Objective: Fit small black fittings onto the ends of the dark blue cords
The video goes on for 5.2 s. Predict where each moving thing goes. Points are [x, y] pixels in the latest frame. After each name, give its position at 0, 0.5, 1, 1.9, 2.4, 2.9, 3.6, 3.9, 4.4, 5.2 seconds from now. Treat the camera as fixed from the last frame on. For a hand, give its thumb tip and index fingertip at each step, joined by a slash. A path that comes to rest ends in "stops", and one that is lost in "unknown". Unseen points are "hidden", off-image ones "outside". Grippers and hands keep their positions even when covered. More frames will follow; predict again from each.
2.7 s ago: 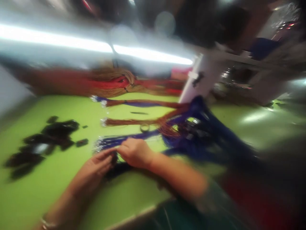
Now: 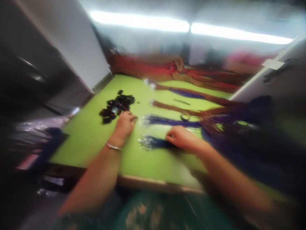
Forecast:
small black fitting: hidden [142, 115] [155, 127] [161, 128] [163, 136] [161, 131] stops
thin dark blue cord: hidden hidden [196, 128] [165, 129] [165, 130] [164, 132] stops
left hand: [136, 119]/[139, 119] [144, 120]/[145, 112] [158, 131]/[159, 124] [159, 129]/[161, 126] [164, 139]/[166, 133] [162, 132]/[160, 126] [163, 132]/[164, 127] [164, 133]/[165, 127] [162, 135]/[162, 129] [163, 133]/[161, 129]
right hand: [168, 138]/[169, 143] [159, 137]/[157, 136] [174, 127]/[174, 128] [167, 130]/[167, 134] [166, 131]/[164, 133] [167, 133]/[168, 137] [169, 133]/[171, 140] [168, 134]/[171, 141] [169, 136]/[173, 141] [169, 133]/[172, 139]

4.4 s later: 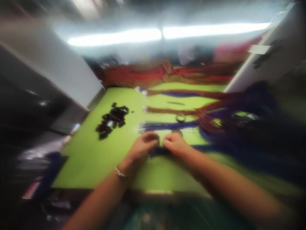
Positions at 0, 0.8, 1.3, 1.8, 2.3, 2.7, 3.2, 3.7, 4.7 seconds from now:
right hand: [165, 142]/[170, 146] [165, 139]/[169, 144] [162, 141]/[167, 146] [167, 127]/[166, 129] [153, 119]/[153, 121] [153, 119]/[154, 120] [156, 119]/[156, 121] [165, 136]/[163, 138] [163, 138]/[163, 141]

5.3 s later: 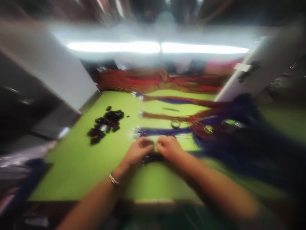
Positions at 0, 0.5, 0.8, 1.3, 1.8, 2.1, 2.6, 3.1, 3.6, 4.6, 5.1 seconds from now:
thin brown cord: hidden hidden hidden hidden [159, 120] [144, 124] [157, 138] [155, 138] [155, 140] [157, 136] hidden
right hand: [159, 144]/[158, 148] [158, 141]/[157, 143] [161, 119]/[161, 119] [164, 115]/[164, 116] [161, 121]/[160, 123] [148, 125]/[146, 127] [160, 141]/[159, 144] [158, 140]/[158, 143] [158, 141]/[157, 144] [161, 137]/[160, 140] [249, 134]/[245, 133]

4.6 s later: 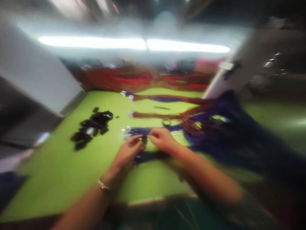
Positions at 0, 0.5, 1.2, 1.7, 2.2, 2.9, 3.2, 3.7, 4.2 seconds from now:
small black fitting: hidden hidden hidden hidden hidden [84, 144] [135, 139] [139, 143] [142, 145]
left hand: [143, 142]/[143, 137] [144, 142]/[144, 140] [121, 137]/[124, 135] [136, 157]/[141, 157] [132, 152]/[135, 151] [88, 137]/[90, 135] [136, 137]/[138, 133] [140, 145]/[141, 138] [142, 147]/[143, 141]
right hand: [152, 136]/[151, 140] [233, 128]/[230, 127] [152, 152]/[152, 154] [145, 155]/[147, 156] [141, 152]/[141, 156] [143, 147]/[144, 151] [145, 144]/[147, 148] [149, 145]/[150, 149] [149, 147]/[151, 151]

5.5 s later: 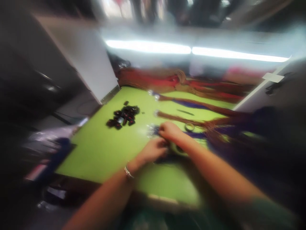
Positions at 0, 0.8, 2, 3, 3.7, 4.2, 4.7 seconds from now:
small black fitting: [167, 144] [166, 138] [170, 142] [168, 139] [165, 139] stops
left hand: [169, 150]/[170, 145] [168, 141]/[167, 134] [171, 144]/[170, 138] [169, 140]/[167, 135] stops
right hand: [162, 132]/[161, 133] [177, 139]/[175, 142] [173, 143]/[173, 147] [187, 121]/[185, 121] [196, 113]/[195, 114] [183, 122]/[185, 123] [166, 112]/[169, 115]

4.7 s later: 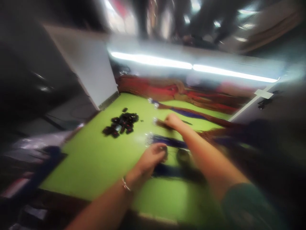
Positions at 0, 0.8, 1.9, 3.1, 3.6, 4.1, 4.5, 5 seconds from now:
thin brown cord: hidden [164, 133] [170, 146] [171, 151] hidden hidden hidden hidden
left hand: [167, 152]/[166, 147] [167, 151]/[166, 146] [166, 152]/[167, 145] [172, 156]/[172, 150] [164, 147]/[166, 145] [145, 136]/[151, 133] [127, 129]/[127, 128] [133, 134]/[135, 131]
right hand: [165, 121]/[168, 124] [168, 135]/[163, 136] [174, 148]/[174, 151] [172, 153]/[172, 157] unknown

